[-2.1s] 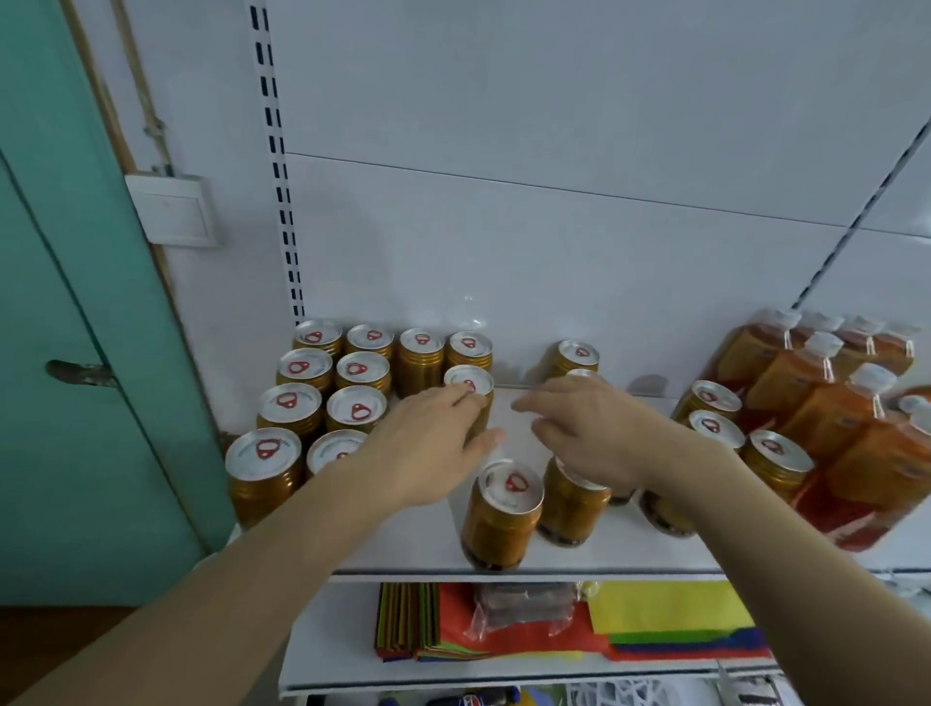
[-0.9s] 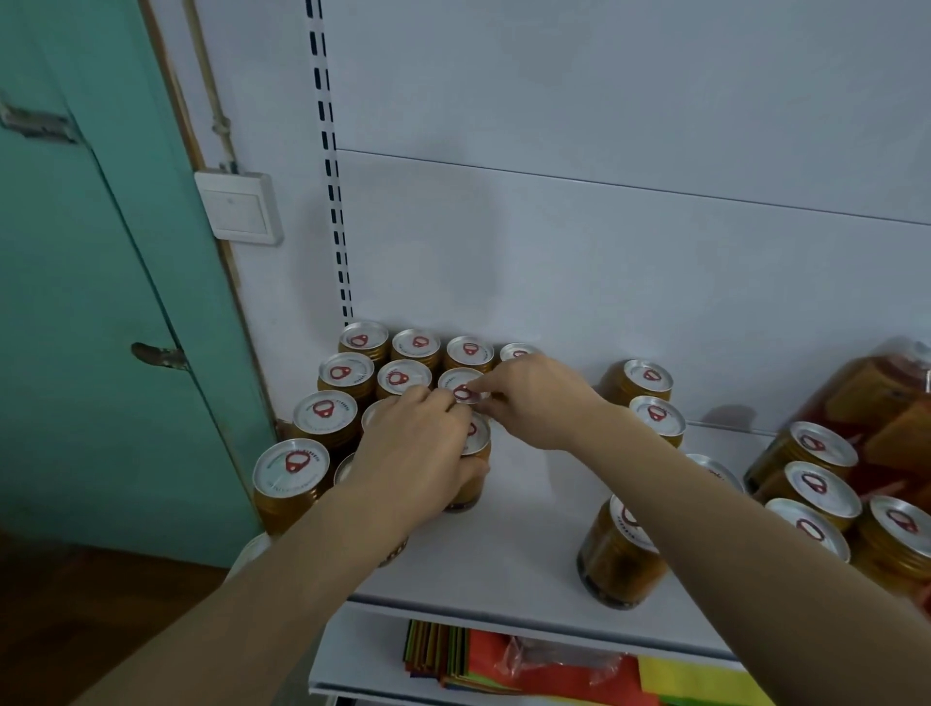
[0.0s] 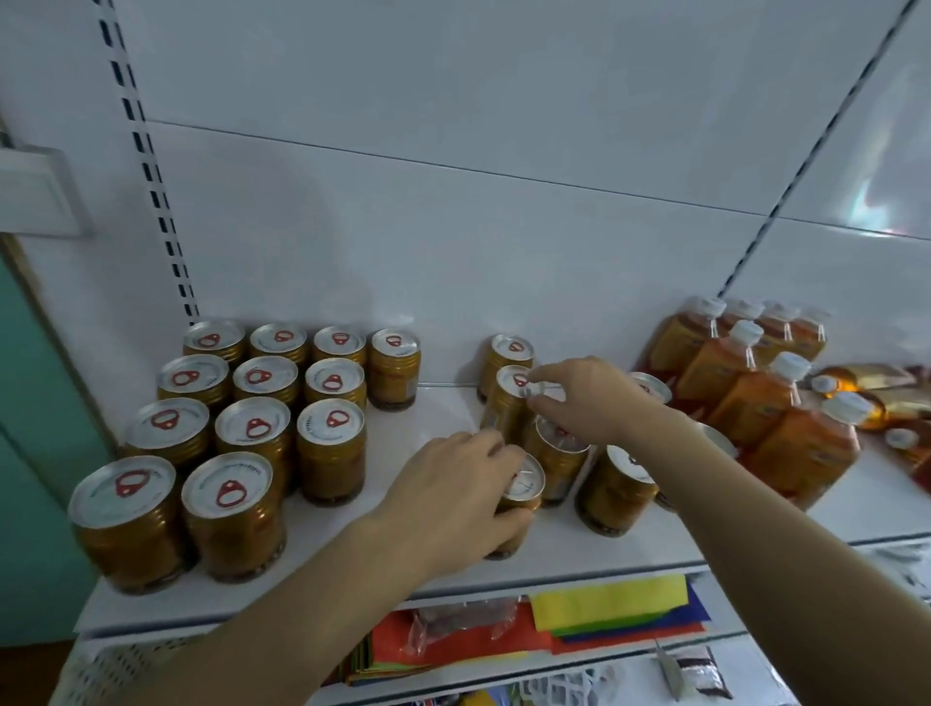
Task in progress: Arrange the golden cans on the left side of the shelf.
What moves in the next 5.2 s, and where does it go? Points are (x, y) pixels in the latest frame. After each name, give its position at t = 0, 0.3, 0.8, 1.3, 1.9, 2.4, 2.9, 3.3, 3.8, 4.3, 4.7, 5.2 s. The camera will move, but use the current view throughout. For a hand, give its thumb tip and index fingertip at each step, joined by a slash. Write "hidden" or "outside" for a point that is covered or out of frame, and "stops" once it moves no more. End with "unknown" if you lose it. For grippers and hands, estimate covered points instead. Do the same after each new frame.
golden can: (516, 502) (456, 467) (419, 448) (413, 443) (421, 432) (405, 428) stops
golden can: (508, 402) (486, 408) (408, 381) (403, 379) stops
golden can: (556, 459) (556, 459) (556, 459) (556, 459) (556, 459) (579, 458) (516, 530) (359, 539) (323, 526) (339, 514) (352, 504) (352, 504)
golden can: (615, 489) (615, 489) (615, 489) (615, 489) (615, 489) (644, 489) (567, 523) (429, 525) (398, 513) (409, 517) stops
golden can: (640, 433) (640, 433) (640, 433) (640, 433) (640, 433) (640, 433) (640, 433) (640, 433) (640, 433) (640, 433) (640, 433) (600, 439)
left hand: (535, 508)/(523, 458) (482, 462)/(463, 423) (441, 447)/(411, 417) (427, 445)/(405, 419) (442, 444)/(419, 409) (576, 456)/(565, 405) (493, 506)/(475, 451) (365, 528)/(355, 475) (340, 524)/(332, 471) (406, 499)/(394, 427) (538, 427)/(513, 386) (510, 375)/(514, 351)
right hand: (526, 395)/(524, 378) (489, 399)/(485, 389) (438, 374)/(403, 378) (421, 383)/(410, 384) (450, 390)/(430, 373) (632, 467)/(636, 454) (546, 519)/(541, 474) (432, 533)/(440, 482) (412, 527)/(432, 484) (433, 512)/(456, 452) (612, 451)/(622, 418) (614, 457)/(602, 428)

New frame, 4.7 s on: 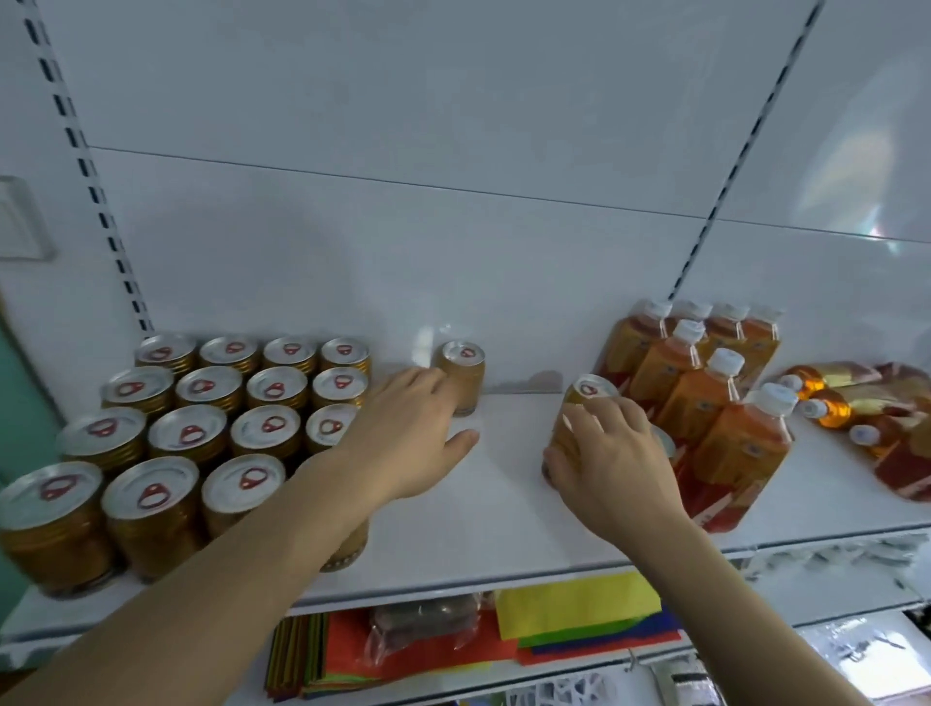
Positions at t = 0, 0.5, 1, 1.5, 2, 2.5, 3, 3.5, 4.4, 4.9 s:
golden can: (460, 376) (466, 378) (413, 378) (405, 359) stops
golden can: (564, 448) (545, 440) (453, 420) (405, 409) (393, 409) (406, 384) stops
golden can: (589, 393) (589, 393) (589, 393) (589, 393) (589, 393) (589, 393) (588, 413) (469, 446) (418, 427) (419, 427)
golden can: (662, 444) (662, 444) (662, 444) (662, 444) (662, 444) (642, 452) (624, 460) (503, 488) (407, 503) (406, 502)
left hand: (476, 427)/(457, 389) (466, 380)/(472, 357) (417, 375)/(417, 366) (396, 354)/(389, 365) (405, 357)/(399, 361) (539, 376)/(534, 349) (595, 417)/(580, 390) (468, 445)/(457, 438) (407, 430)/(426, 405) (415, 436)/(423, 408)
right hand: (553, 450)/(568, 418) (563, 457)/(551, 429) (480, 437)/(456, 405) (431, 431)/(415, 399) (416, 427)/(400, 389) (589, 438)/(607, 401) (626, 496)/(639, 452) (517, 515)/(511, 470) (422, 533)/(423, 486) (418, 528)/(423, 479)

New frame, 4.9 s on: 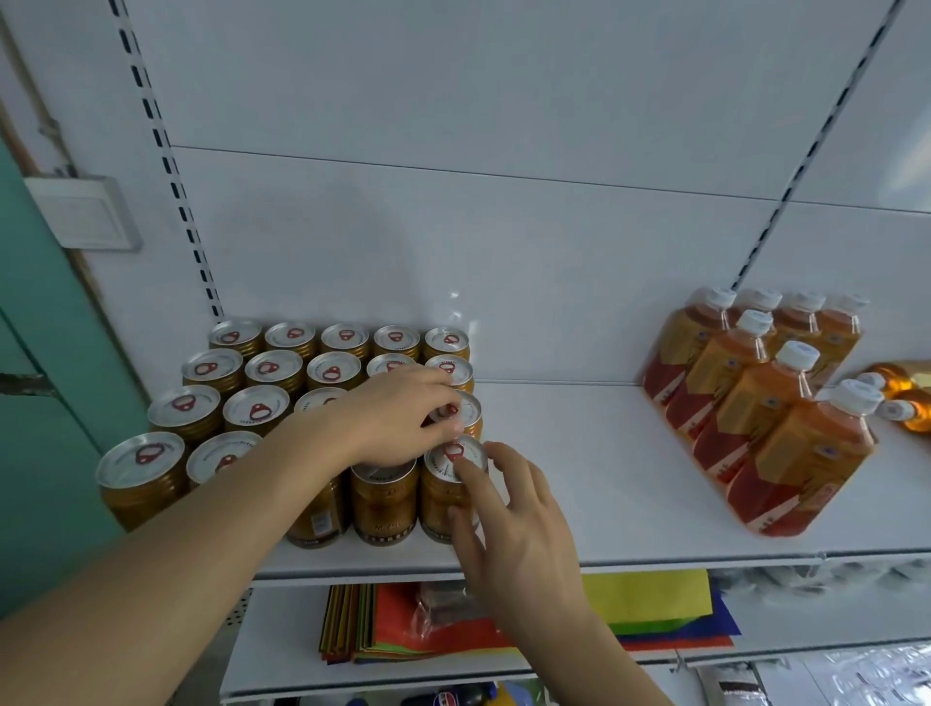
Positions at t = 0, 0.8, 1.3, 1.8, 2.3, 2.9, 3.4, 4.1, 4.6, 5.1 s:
left hand: (460, 424)/(468, 396) (476, 433)/(468, 386) (474, 431)/(464, 386) (471, 426)/(460, 381) (481, 413)/(456, 365) (494, 417)/(459, 361) (493, 432)/(459, 365) (489, 409)/(460, 362) (474, 425)/(454, 370) (386, 502)/(379, 394)
right hand: (463, 514)/(468, 466) (485, 487)/(486, 438) (479, 497)/(478, 435) (475, 505)/(478, 431) (479, 504)/(490, 404) (489, 488)/(484, 376) (466, 467)/(458, 357) (479, 460)/(475, 367) (460, 525)/(474, 392) (384, 511)/(398, 404)

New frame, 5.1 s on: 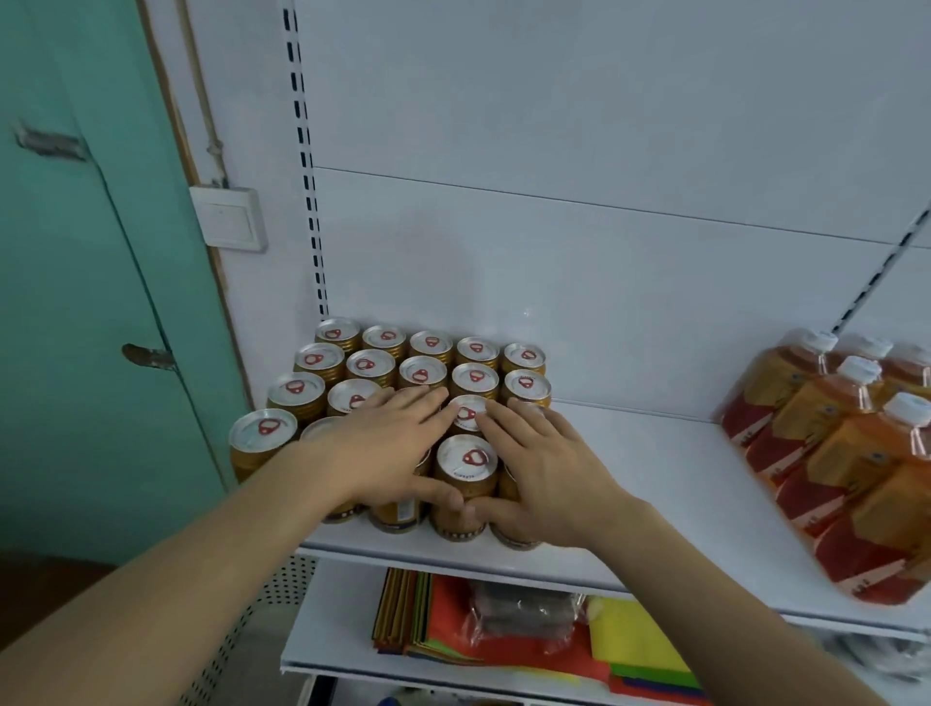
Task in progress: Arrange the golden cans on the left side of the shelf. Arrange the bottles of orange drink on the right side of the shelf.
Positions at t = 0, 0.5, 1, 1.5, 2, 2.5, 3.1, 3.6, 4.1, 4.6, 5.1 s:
left hand: (463, 501)/(461, 399) (379, 501)/(397, 395) (318, 497)/(339, 368) (273, 411)/(285, 356) (251, 388)/(288, 362) (285, 354)/(308, 332) (308, 330)/(330, 322) (333, 332)/(343, 297) (613, 466)/(588, 365) outside outside
right hand: (463, 508)/(478, 411) (398, 499)/(431, 403) (332, 488)/(365, 393) (281, 435)/(320, 374) (275, 427)/(310, 381) (273, 427)/(312, 372) (285, 415)/(327, 364) (342, 414)/(389, 355) (620, 562)/(653, 446) outside outside

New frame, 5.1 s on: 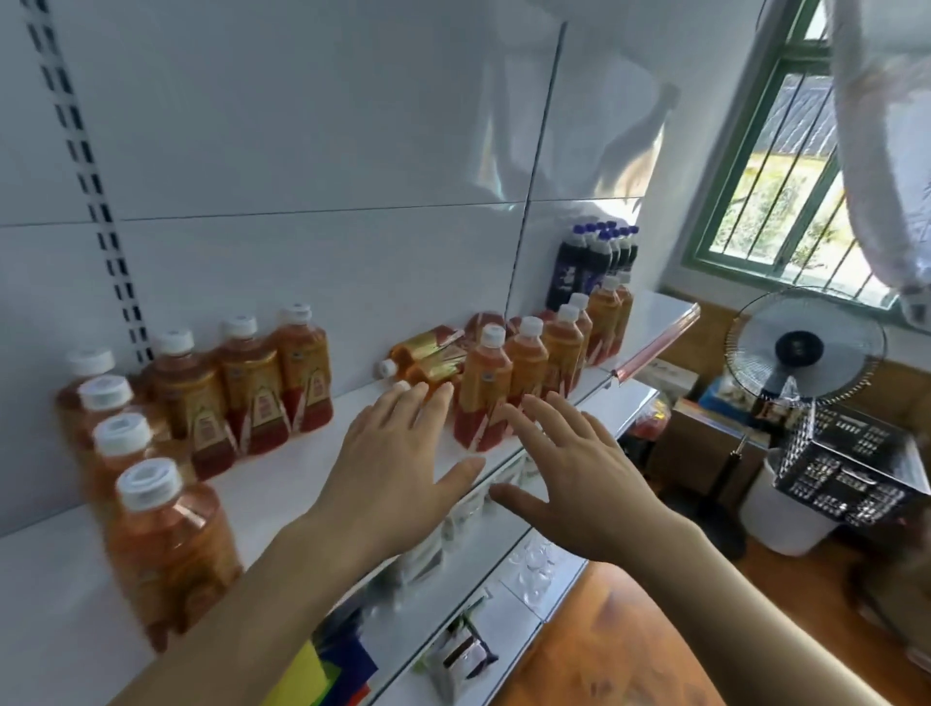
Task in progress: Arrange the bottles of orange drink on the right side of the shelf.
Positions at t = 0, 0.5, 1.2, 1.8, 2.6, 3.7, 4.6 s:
orange drink bottle: (483, 387) (495, 385) (364, 422) (321, 387) (310, 380) stops
orange drink bottle: (525, 364) (526, 375) (416, 403) (366, 359) stops
orange drink bottle: (482, 378) (482, 378) (482, 378) (482, 378) (426, 394) (384, 432) (375, 433)
orange drink bottle: (436, 368) (436, 368) (436, 368) hidden hidden (424, 383) hidden
left hand: (484, 449)/(447, 374) (517, 378)/(484, 309) (374, 410)/(345, 341) (355, 387)/(325, 328) (482, 392)/(435, 366) (430, 409)/(378, 390) (487, 345)/(459, 307)
right hand: (486, 485)/(504, 399) (528, 384)/(519, 306) (417, 402)/(391, 335) (422, 382)/(416, 320) (478, 388)/(452, 356) (439, 387)/(420, 358) (478, 358)/(466, 316)

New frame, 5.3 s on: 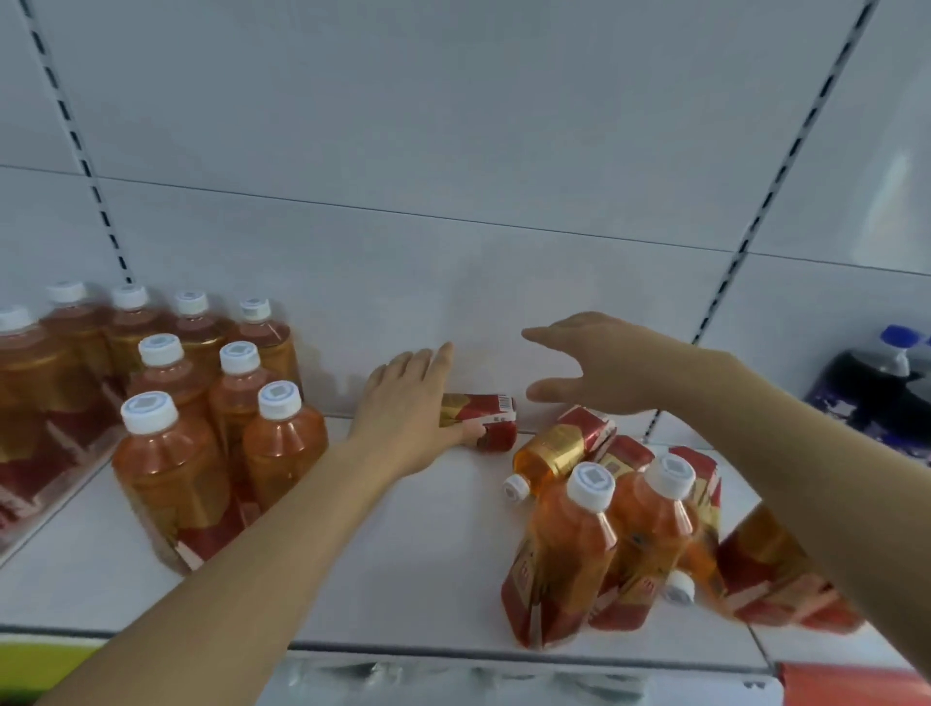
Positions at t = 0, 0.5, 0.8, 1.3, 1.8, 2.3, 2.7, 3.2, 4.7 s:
orange drink bottle: (468, 419) (459, 420) (475, 412) (485, 396) (492, 390) (488, 387) (507, 371) stops
orange drink bottle: (557, 453) (557, 453) (557, 453) (539, 463) (555, 404) (543, 400) (551, 393) stops
orange drink bottle: (560, 558) (560, 558) (560, 558) (560, 558) (560, 558) (560, 558) (560, 558) (501, 548) (416, 432)
orange drink bottle: (643, 542) (643, 542) (643, 542) (643, 542) (643, 542) (643, 542) (643, 542) (595, 561) (479, 444)
left hand: (487, 423)/(445, 340) (439, 446)/(438, 389) (461, 432)/(457, 383) (497, 397)/(484, 320) (503, 387)/(491, 325) (503, 388)/(483, 317) (613, 449)/(590, 395) (535, 563)/(524, 473) (610, 533)/(573, 453)
right hand: (526, 392)/(521, 328) (529, 439)/(503, 383) (543, 448)/(514, 405) (538, 481)/(509, 445) (557, 395)/(545, 363) (558, 386)/(563, 380) (630, 381)/(596, 349) (593, 570)/(567, 484) (615, 570)/(686, 503)

